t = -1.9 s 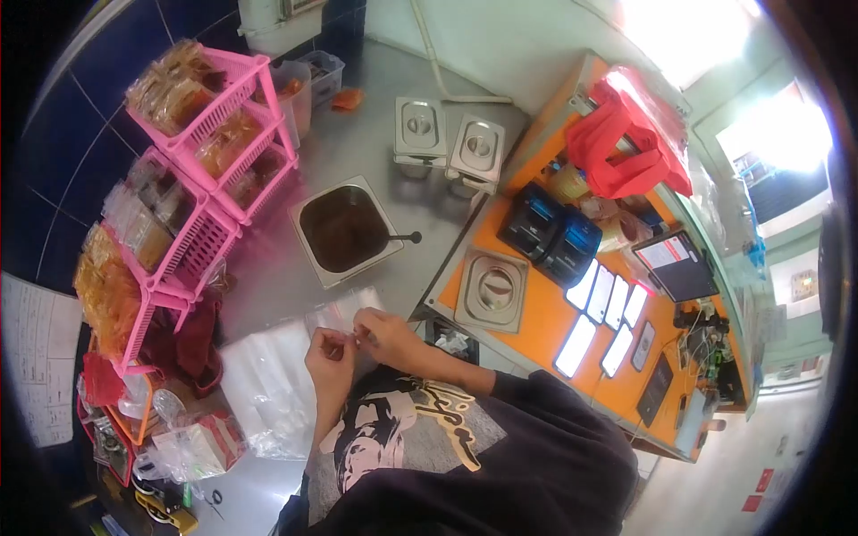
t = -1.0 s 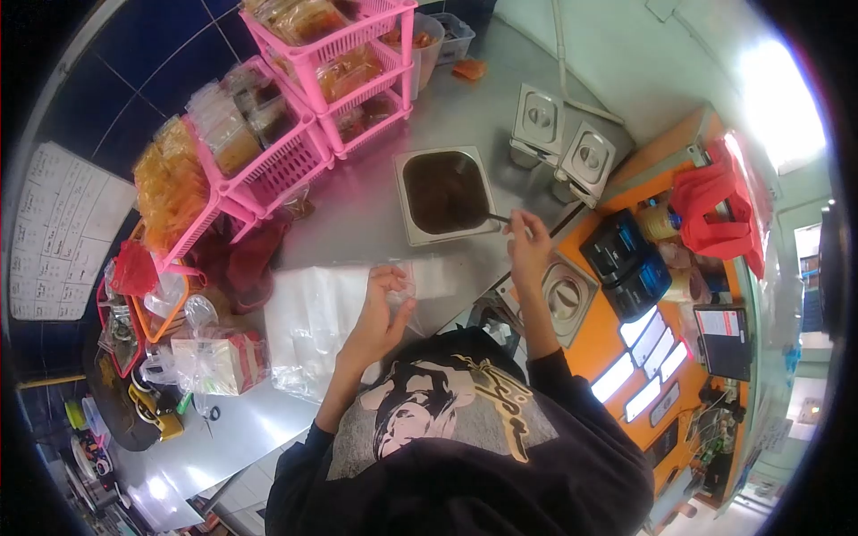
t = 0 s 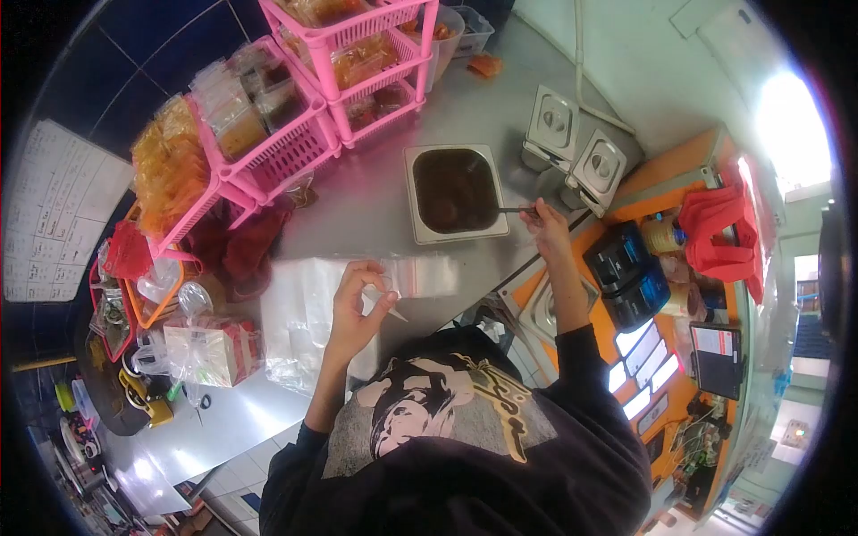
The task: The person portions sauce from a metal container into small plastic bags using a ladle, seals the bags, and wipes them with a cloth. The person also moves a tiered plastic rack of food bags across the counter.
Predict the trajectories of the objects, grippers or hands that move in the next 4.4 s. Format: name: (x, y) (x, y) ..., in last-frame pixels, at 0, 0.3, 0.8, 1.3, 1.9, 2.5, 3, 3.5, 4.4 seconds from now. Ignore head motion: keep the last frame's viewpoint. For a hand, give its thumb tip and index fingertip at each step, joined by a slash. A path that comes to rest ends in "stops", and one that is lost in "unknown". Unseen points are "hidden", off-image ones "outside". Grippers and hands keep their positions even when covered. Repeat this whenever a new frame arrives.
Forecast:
black ladle: (496, 210) (498, 209) (499, 207) (502, 208) (502, 212) (501, 212) (504, 207) (531, 181) (531, 188)
small clear zip bag: (379, 299) (374, 290) (370, 272) (374, 282) (367, 279) (362, 278) (350, 259) (435, 198) (457, 182)
left hand: (392, 295)/(383, 288) (382, 285)/(376, 282) (372, 270)/(368, 271) (385, 272)/(380, 271) (370, 275)/(367, 277) (373, 275)/(366, 275) (367, 254)/(350, 239) (450, 202)/(420, 163) (474, 189)/(442, 146)
right hand: (541, 197)/(533, 206) (548, 205)/(532, 207) (549, 208)/(530, 212) (552, 209)/(534, 214) (555, 217)/(532, 219) (556, 225)/(535, 223) (559, 228)/(539, 226) (600, 216)/(578, 209) (622, 232)/(589, 223)

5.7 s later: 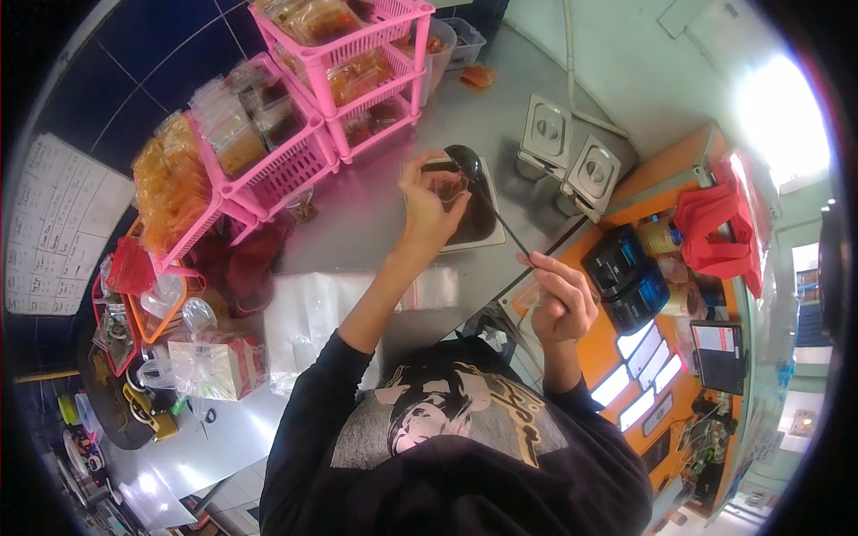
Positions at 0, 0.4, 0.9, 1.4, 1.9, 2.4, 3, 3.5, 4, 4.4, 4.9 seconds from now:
black ladle: (497, 214) (490, 220) (496, 216) (505, 195) (501, 226) (494, 233) stops
small clear zip bag: (448, 190) (444, 189) (443, 189) (442, 191) (409, 205) (454, 267) (444, 284) (436, 297) (429, 310) (358, 270) (309, 218)
small clear zip bag: (531, 303) (524, 303) (532, 296) (537, 271) hidden hidden hidden hidden hidden (439, 290) (432, 283)
left hand: (468, 195)/(430, 159) (467, 193)/(425, 157) (464, 194)/(425, 155) (465, 191)/(422, 153) (431, 208)/(383, 177) (470, 272)/(421, 234) (423, 274)/(395, 256) (429, 289)/(396, 265) (414, 303)/(390, 276) (341, 253)/(332, 244) (406, 284)/(403, 256)
right hand: (550, 304)/(543, 268) (530, 309)/(529, 274) (560, 293)/(543, 264) (578, 231)/(552, 225) (552, 232)/(534, 231) (457, 277)/(474, 251) (467, 277)/(462, 271) (450, 290)/(450, 285) (445, 307)/(445, 302) (443, 288)/(437, 276) (448, 292)/(462, 244)

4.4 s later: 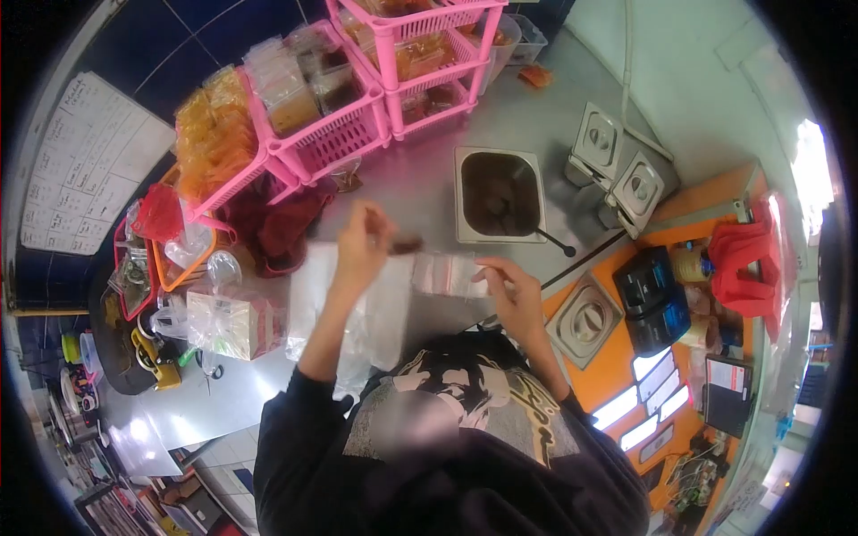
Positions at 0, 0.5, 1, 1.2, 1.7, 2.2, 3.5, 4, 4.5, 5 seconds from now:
black ladle: (538, 229) (538, 229) (538, 229) (538, 229) (538, 229) (538, 229) (532, 224) (541, 229) (564, 202) (580, 191)
small clear zip bag: (399, 245) (355, 186) stops
small clear zip bag: (480, 277) (476, 268) (485, 264) (484, 287) (491, 291) (487, 306) (441, 284) (435, 264) (478, 216) (507, 196)
left hand: (385, 226)/(378, 215) (450, 266)/(450, 237) (474, 285)/(467, 272) (476, 289)/(466, 282) (483, 303)/(478, 294) (490, 311)/(497, 275) (452, 287)/(445, 270) (448, 266)/(443, 242) (492, 221)/(470, 177) (518, 207)/(496, 156)
right hand: (484, 277)/(479, 263) (491, 280)/(512, 235) (492, 290)/(508, 267) (469, 309)/(483, 287) (501, 294)/(503, 284) (492, 311)/(488, 300) (575, 227)/(566, 228) (588, 242)/(578, 242) (623, 230)/(612, 227) (658, 230)/(643, 225)

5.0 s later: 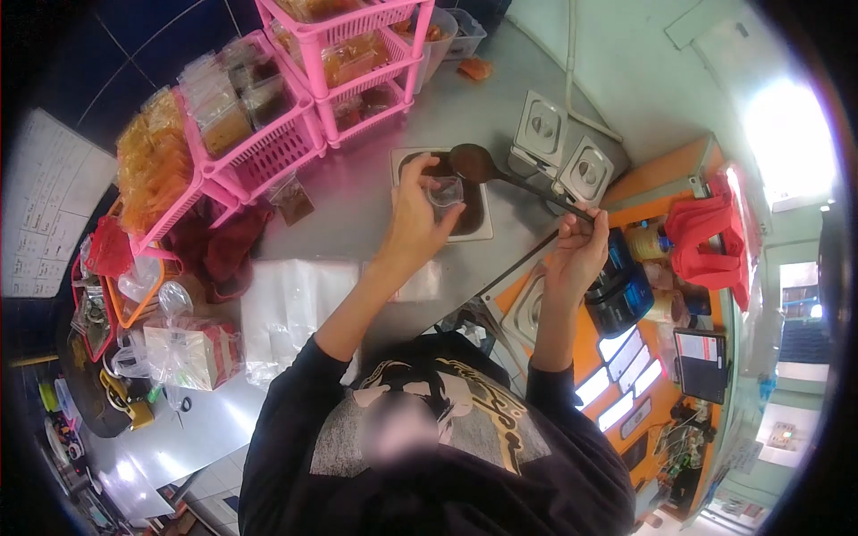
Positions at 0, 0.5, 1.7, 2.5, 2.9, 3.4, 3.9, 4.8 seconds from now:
black ladle: (521, 184) (518, 195) (500, 207) (512, 187) (515, 180) (484, 223) stops
small clear zip bag: (444, 197) (447, 192) (444, 180) (440, 181) (439, 179) (413, 241) (430, 293) (425, 314)
left hand: (458, 207)/(428, 157) (460, 204)/(426, 152) (459, 193)/(419, 145) (456, 191)/(417, 143) (451, 193)/(416, 146) (423, 254)/(383, 220) (409, 292)/(382, 263) (415, 310)/(384, 285)
right hand: (609, 216)/(592, 213) (613, 233)/(594, 226) (577, 306)/(571, 274) (592, 228)/(577, 222) (575, 221)/(563, 217) (497, 246)/(528, 221) (454, 288)/(446, 281) (433, 310)/(435, 304)

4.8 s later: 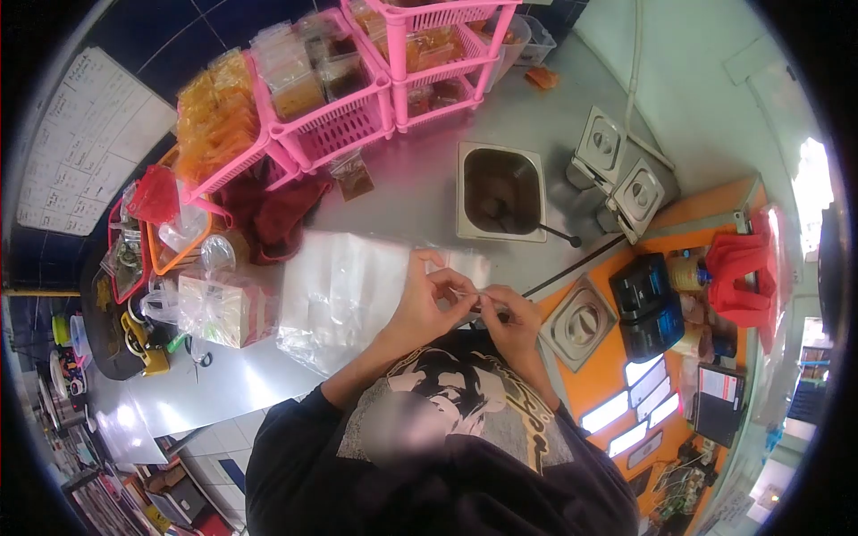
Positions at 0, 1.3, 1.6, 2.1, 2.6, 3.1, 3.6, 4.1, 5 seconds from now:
small clear zip bag: (476, 301) (368, 180) stops
small clear zip bag: hidden (495, 281) (490, 286) (478, 299) (480, 300) (468, 328) (448, 287) (442, 279) (436, 250)
left hand: (467, 296)/(441, 267) (415, 233)/(410, 212) (470, 289)/(471, 277) (477, 307)/(471, 303) (468, 299)/(467, 283) (464, 343)/(483, 306) (456, 292)/(457, 269) (450, 286)/(447, 269) (460, 255)/(445, 224)
right hand: (484, 300)/(486, 294) (511, 276)/(511, 272) (506, 292)/(509, 279) (478, 307)/(480, 297) (488, 303)/(494, 299) (474, 333)/(471, 319) (571, 228)/(568, 223) (571, 227)/(564, 224) (588, 246)/(580, 243)

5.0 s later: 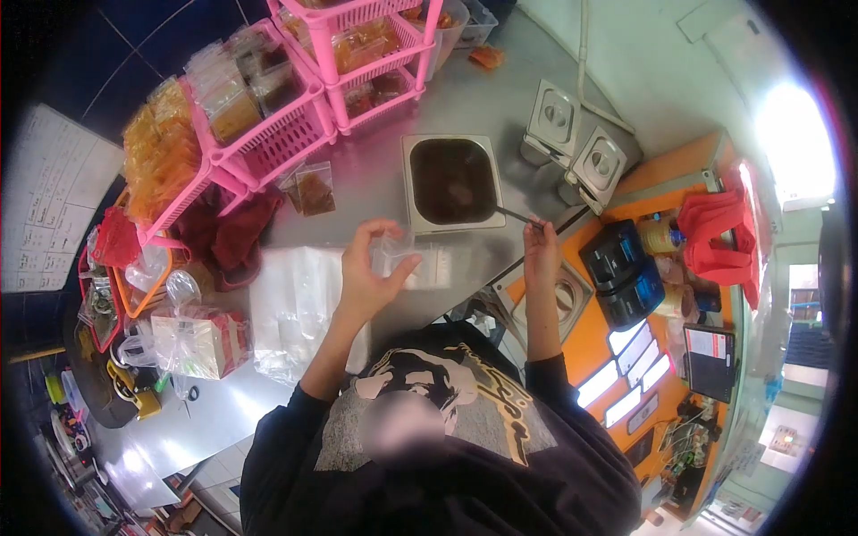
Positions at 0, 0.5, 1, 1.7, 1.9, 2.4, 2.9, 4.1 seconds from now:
black ladle: (499, 209) (536, 171) (531, 185) (533, 191) (530, 196) (516, 202) (520, 196) (497, 209)
small clear zip bag: (389, 255) (445, 193) (451, 179) (453, 172) (453, 171) (452, 170) (450, 171) (407, 248)
left hand: (414, 256)/(393, 226) (458, 204)/(434, 163) (474, 195)/(426, 151) (471, 187)/(426, 149) (470, 185)/(425, 146) (468, 184)/(419, 143) (470, 185)/(412, 142) (427, 255)/(373, 224)
right hand: (551, 224)/(542, 222) (608, 207)/(595, 200) (621, 225)/(605, 216) (631, 271)/(617, 248) (620, 282)/(613, 257) (595, 291)/(589, 269) (609, 259)/(598, 243) (494, 237)/(530, 215)

